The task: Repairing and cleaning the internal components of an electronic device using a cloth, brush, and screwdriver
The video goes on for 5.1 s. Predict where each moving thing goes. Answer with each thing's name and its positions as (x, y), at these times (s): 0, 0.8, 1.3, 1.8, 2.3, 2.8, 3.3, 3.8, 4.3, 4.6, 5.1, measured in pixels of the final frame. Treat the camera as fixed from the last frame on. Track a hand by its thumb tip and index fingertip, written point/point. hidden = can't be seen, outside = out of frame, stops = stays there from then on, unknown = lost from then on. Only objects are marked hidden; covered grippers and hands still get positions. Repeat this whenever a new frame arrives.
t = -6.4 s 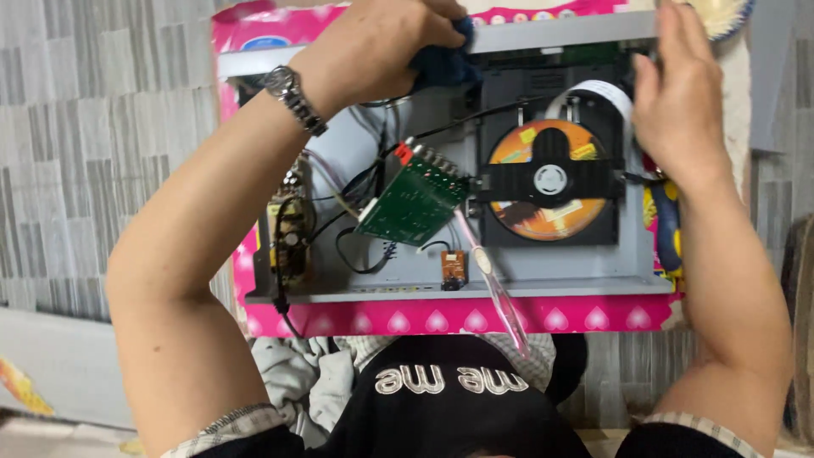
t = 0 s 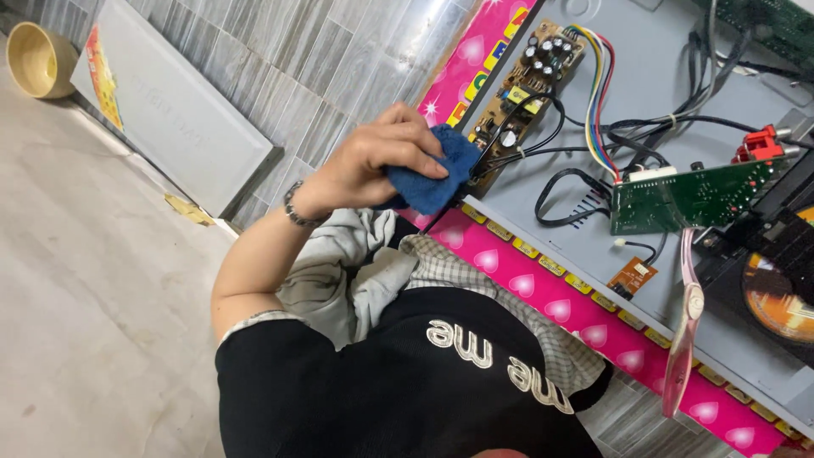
blue cloth: (435, 172) (457, 82) outside outside (690, 364) (683, 397) stops
pink and white toothbrush: (688, 316) (688, 316) (688, 316) (688, 316) (688, 316) (688, 316) (688, 316) (704, 252) (738, 296) (752, 257) (730, 271)
green circuit board with RCA jacks: (697, 193) (697, 193) (697, 193) (697, 193) (697, 193) (697, 193) (697, 193) (684, 131) (704, 80) (704, 123) (684, 136)
left hand: (433, 182)/(441, 174) (458, 61)/(475, 50) outside outside (711, 285)/(743, 292) (659, 297)/(575, 255) (691, 167)/(712, 135) (646, 132)/(739, 63) (642, 72)/outside (657, 118)/(776, 52) (629, 147)/(720, 108)

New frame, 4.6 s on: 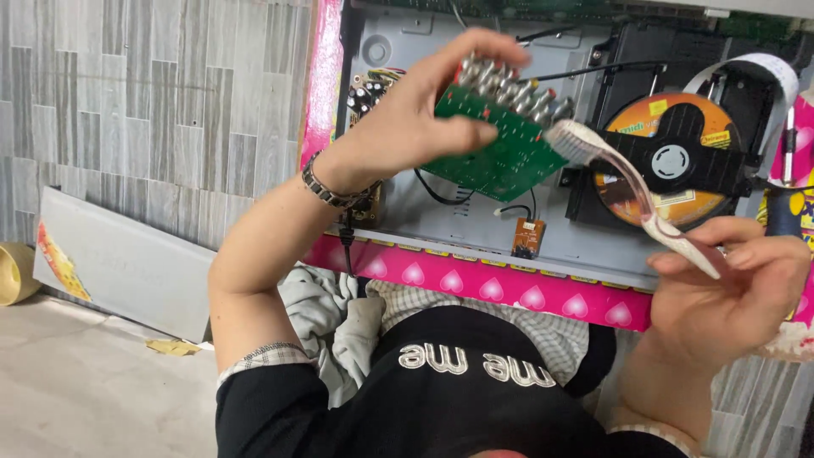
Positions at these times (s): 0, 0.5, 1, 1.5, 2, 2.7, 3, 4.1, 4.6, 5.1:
pink and white toothbrush: (642, 200) (621, 225) (609, 244) (633, 246) (600, 267) (591, 286) (582, 277) (569, 230) (565, 272) (547, 240)
green circuit board with RCA jacks: (499, 137) (492, 152) (493, 181) (491, 169) (494, 164) (523, 159) (521, 158) (516, 158) (519, 156) (525, 162)
left hand: (476, 140)/(521, 63) (468, 172)/(508, 119) (464, 200)/(521, 160) (465, 189)/(513, 144) (465, 182)/(510, 137) (484, 185)/(534, 137) (485, 189)/(531, 133) (491, 186)/(527, 130) (472, 187)/(516, 132) (486, 192)/(525, 138)
right hand: (791, 262)/(746, 258) (777, 305)/(704, 305) (735, 342)/(692, 336) (765, 378)/(701, 349) (723, 419)/(655, 372) (649, 415)/(628, 377) (639, 407)/(608, 367) (591, 300)/(587, 309) (678, 451)/(604, 364) (577, 327)/(570, 331)

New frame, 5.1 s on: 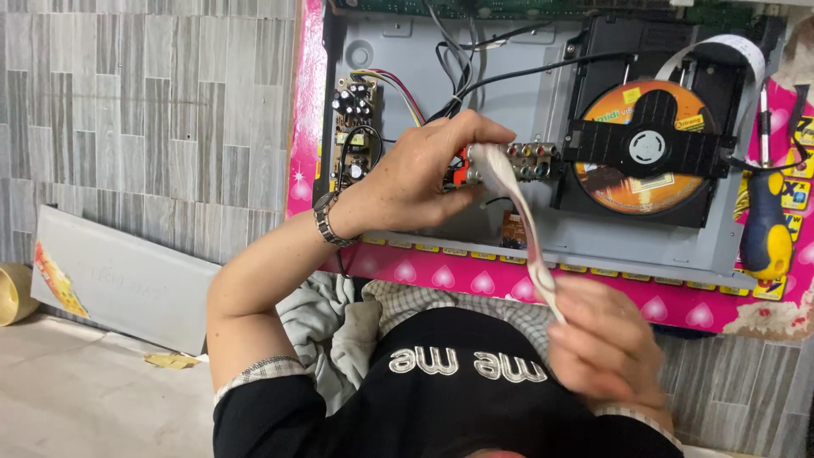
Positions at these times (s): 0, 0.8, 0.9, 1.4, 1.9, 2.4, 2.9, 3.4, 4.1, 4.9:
pink and white toothbrush: (529, 238) (566, 254) (551, 234) (610, 353) (580, 334) (562, 354) (590, 322) (667, 314) (581, 252) (634, 254)
green circuit board with RCA jacks: (506, 164) (503, 164) (502, 159) (467, 172) (495, 199) (459, 212) (488, 199) (469, 212) (470, 217) (464, 220)
left hand: (471, 194)/(504, 140) (469, 189)/(496, 79) (474, 188)/(500, 74) (441, 200)/(451, 75) (484, 220)/(504, 222) (365, 215)/(366, 137) (415, 143)/(468, 145) (405, 157)/(434, 189) (403, 156)/(448, 166) (403, 157)/(450, 169)
right hand: (564, 323)/(557, 327) (663, 426)/(594, 350) (581, 319)/(568, 318) (665, 270)/(642, 323) (544, 203)/(523, 223) (511, 238)/(483, 228) (539, 222)/(511, 209) (739, 257)/(709, 274) (689, 277)/(700, 305) (794, 323)/(755, 315)

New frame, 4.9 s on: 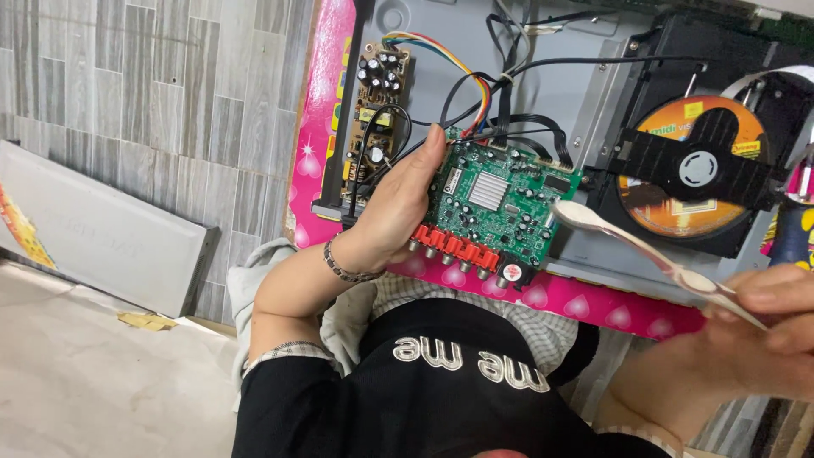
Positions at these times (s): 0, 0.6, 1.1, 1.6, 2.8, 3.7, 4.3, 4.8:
pink and white toothbrush: (661, 261) (589, 230) (669, 233) (647, 226) (551, 250) (580, 260) (607, 250) (735, 326)
left hand: (436, 132)/(482, 150) (436, 135)/(484, 150) (432, 132)/(475, 163) (429, 133)/(453, 121) (411, 122)/(500, 146) (422, 122)/(500, 140) (432, 135)/(470, 128) (431, 128)/(472, 146)
right hand: outside/(779, 337) (803, 294)/(695, 305) outside/(791, 318) (780, 289)/(759, 305) (627, 311)/(640, 336) (767, 304)/(709, 326) (689, 304)/(728, 313) outside

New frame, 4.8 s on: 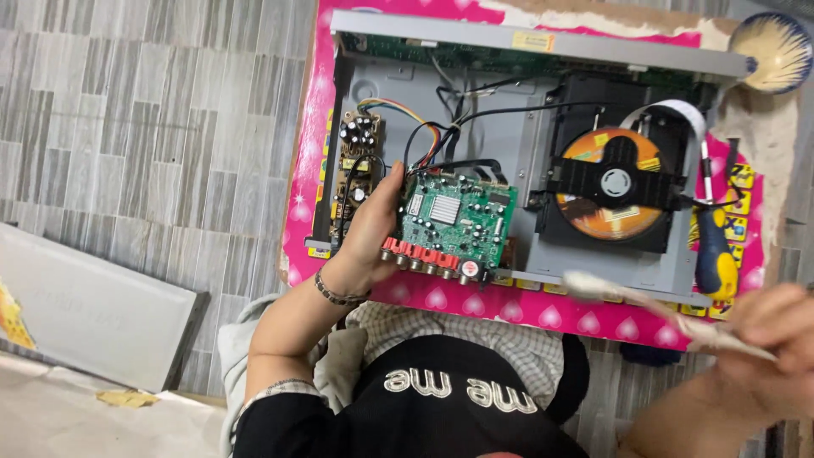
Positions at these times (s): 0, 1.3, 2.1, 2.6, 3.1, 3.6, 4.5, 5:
pink and white toothbrush: (668, 314) (568, 251) (562, 246) (566, 245) (567, 248) (568, 250) (568, 262) (591, 267)
green circuit board with RCA jacks: (452, 224) (450, 192) (452, 181) (461, 185) (463, 190) stops
left hand: (398, 169)/(431, 182) (421, 139)/(447, 153) (429, 137)/(436, 136) (436, 144)/(436, 134) (433, 151)/(433, 142) (434, 159)/(436, 153) (426, 163)/(420, 169) (402, 183)/(424, 162)
right hand: outside/(782, 368) (514, 188)/(497, 198) (517, 184)/(503, 170) (515, 176)/(505, 190) (517, 174)/(511, 200) (521, 183)/(505, 181) (511, 198)/(498, 168) (518, 211)/(509, 197)

